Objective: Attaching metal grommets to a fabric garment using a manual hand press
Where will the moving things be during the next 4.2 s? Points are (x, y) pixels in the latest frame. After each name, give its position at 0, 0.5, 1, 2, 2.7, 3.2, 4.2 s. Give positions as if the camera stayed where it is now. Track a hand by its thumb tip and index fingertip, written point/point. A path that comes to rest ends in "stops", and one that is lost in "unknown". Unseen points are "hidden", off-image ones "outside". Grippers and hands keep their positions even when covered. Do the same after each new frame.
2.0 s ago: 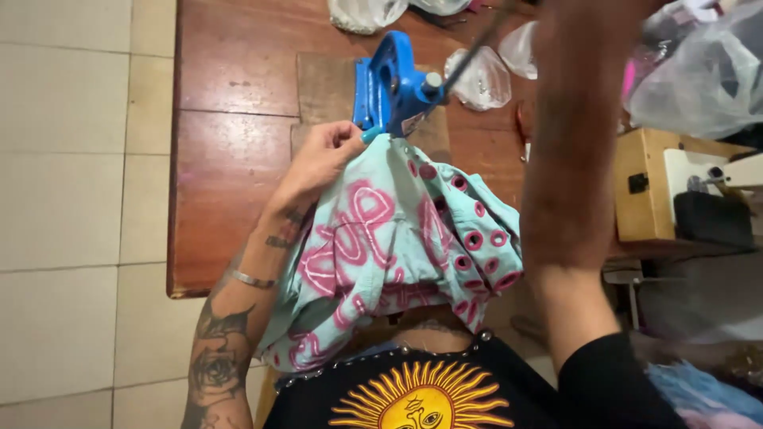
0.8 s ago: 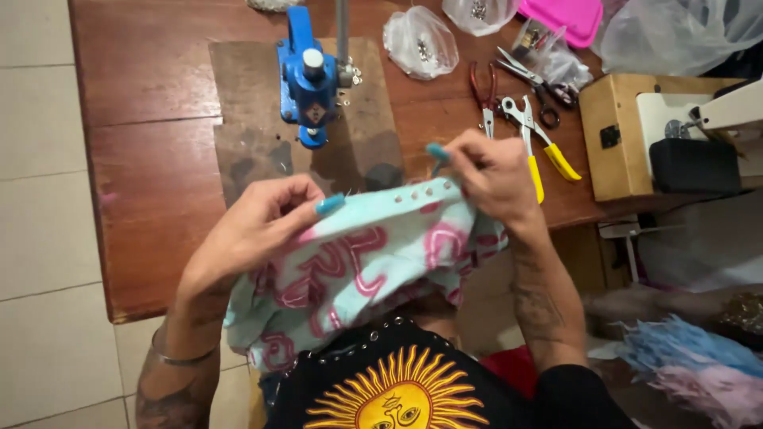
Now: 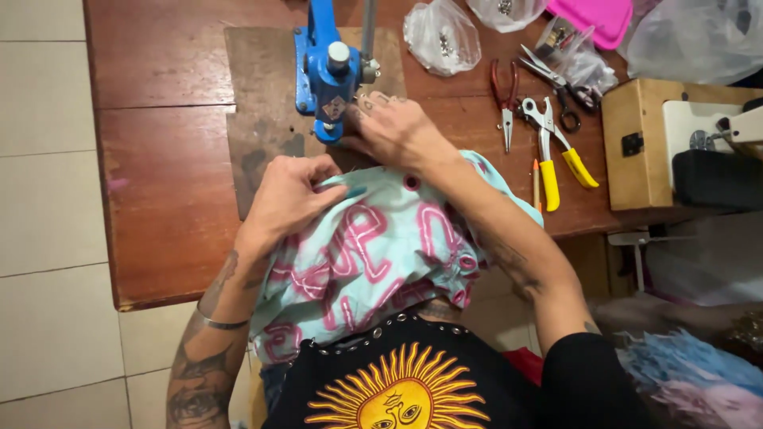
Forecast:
mint garment with pink lettering: (370, 250) (374, 252) (383, 255) (385, 259) stops
left hand: (350, 191)/(336, 186) (356, 195)/(338, 181) (369, 187)/(354, 169) (373, 179)/(360, 172) (372, 175)/(360, 171) (377, 181)/(362, 175) (374, 192)/(365, 182)
right hand: (339, 135)/(351, 112) (382, 135)/(379, 129) (408, 152)/(408, 139) (384, 166)/(384, 164) (389, 174)/(385, 166) (384, 168)/(383, 167) (381, 176)/(380, 173)

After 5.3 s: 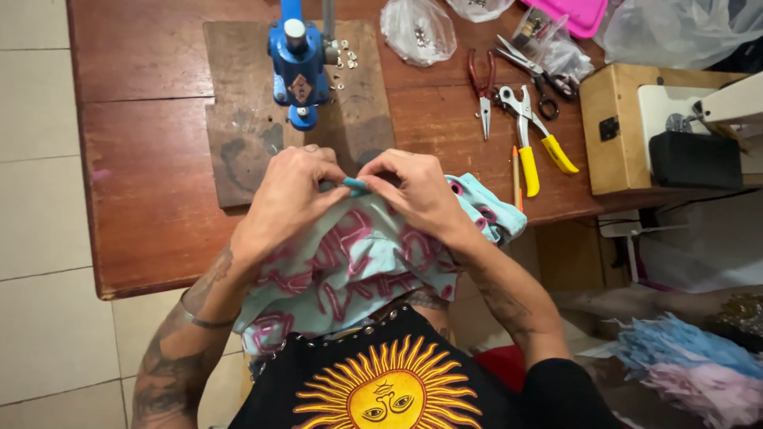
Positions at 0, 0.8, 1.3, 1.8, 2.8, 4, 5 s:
mint garment with pink lettering: (364, 260) (363, 246) (349, 231) (342, 235) (332, 244) stops
left hand: (351, 192)/(340, 193) (360, 188)/(354, 186) (353, 178)/(346, 183) (356, 176)/(349, 183) (355, 176)/(351, 175) (347, 174)/(345, 177) (347, 178)/(344, 180)
right hand: (362, 179)/(362, 179) (361, 163)/(371, 142) (428, 38)/(438, 34) unknown

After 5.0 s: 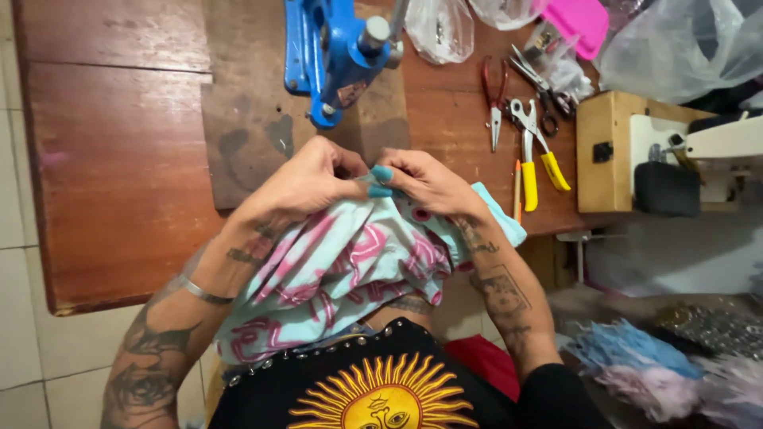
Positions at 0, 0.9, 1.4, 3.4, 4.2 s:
mint garment with pink lettering: (352, 262) (370, 280) (346, 237) (321, 225) (333, 236)
metal lever of blue hand press: (399, 17) (399, 17) (399, 17) (441, 147) outside
left hand: (379, 194)/(373, 195) (377, 214)/(371, 215) (299, 113)/(299, 125) (298, 98)/(286, 119) (297, 95)/(296, 106)
right hand: (380, 170)/(387, 188) (413, 167)/(420, 190) (363, 93)/(369, 120) (487, 204)/(526, 243) (396, 80)/(386, 68)

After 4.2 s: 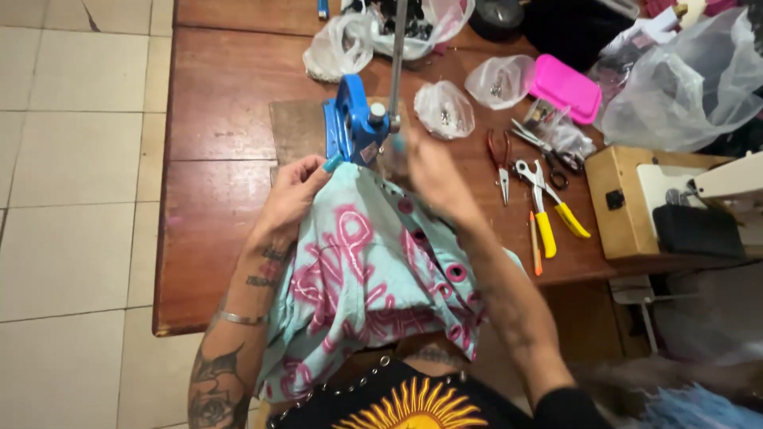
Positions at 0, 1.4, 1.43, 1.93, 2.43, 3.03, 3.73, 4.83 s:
mint garment with pink lettering: (364, 268) (450, 308) (439, 305) (407, 275) (400, 256) (391, 271) (394, 272) (394, 277)
left hand: (335, 163)/(334, 170) (364, 254)/(359, 265) (364, 243)/(367, 252) (393, 224)/(385, 223) (376, 209)/(374, 220) (384, 231)/(377, 229) (386, 224)/(386, 226) (390, 228)/(389, 227)
right hand: (406, 146)/(399, 138) (536, 222)/(533, 203) (506, 217)/(512, 208) (443, 196)/(450, 207) (447, 102)/(452, 97) (389, 145)/(392, 146) (430, 180)/(439, 178) (418, 177)/(407, 169)

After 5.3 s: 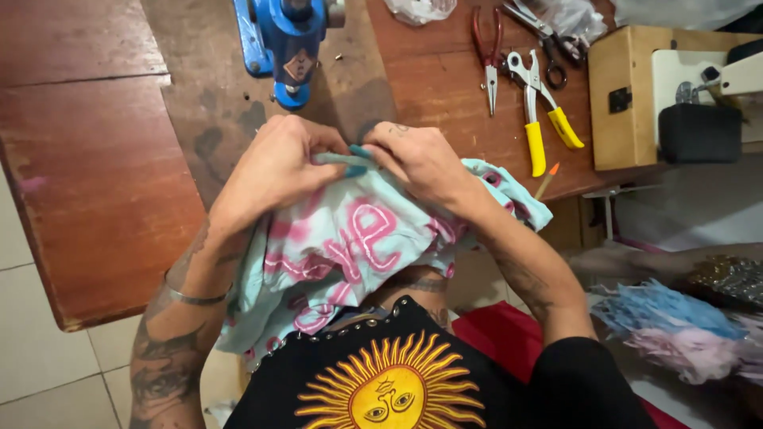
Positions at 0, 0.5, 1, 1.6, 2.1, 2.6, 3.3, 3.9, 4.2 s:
mint garment with pink lettering: (358, 238) (366, 235) (360, 238) (361, 243) (359, 243) (356, 245) (339, 244) (357, 286) (367, 298)
left hand: (348, 170)/(346, 164) (372, 168)/(362, 166) (372, 170)/(356, 166) (364, 167)/(358, 161) (367, 172)/(358, 167) (363, 179)/(361, 173) (331, 174)/(328, 165) (355, 252)/(349, 261) (368, 267)/(361, 272)
right hand: (366, 149)/(366, 149) (378, 134)/(378, 135) (375, 143)/(374, 147) (371, 154)/(363, 154) (371, 157)/(367, 156) (373, 157)/(369, 162) (344, 149)/(343, 151) (347, 219)/(352, 230) (360, 252)/(368, 255)

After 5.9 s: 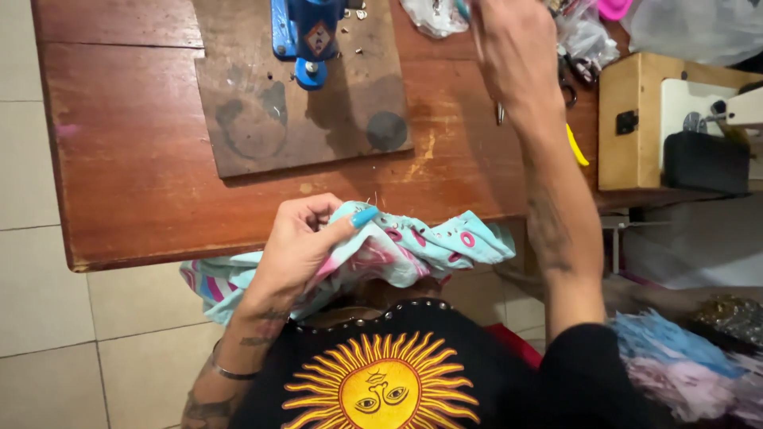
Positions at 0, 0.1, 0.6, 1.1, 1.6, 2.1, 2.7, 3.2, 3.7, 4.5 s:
mint garment with pink lettering: (376, 253) (373, 248) (362, 268) (345, 283) (347, 284) (349, 283) (353, 280) (362, 280) (331, 251) (327, 188)
left hand: (367, 217)/(362, 227) (372, 212)/(368, 220) (370, 233)/(363, 240) (360, 235)/(355, 240) (356, 241)/(355, 248) (357, 240)/(355, 245) (361, 236)/(354, 245) (366, 251)/(357, 260) (336, 182)/(339, 186) (288, 62)/(288, 72)

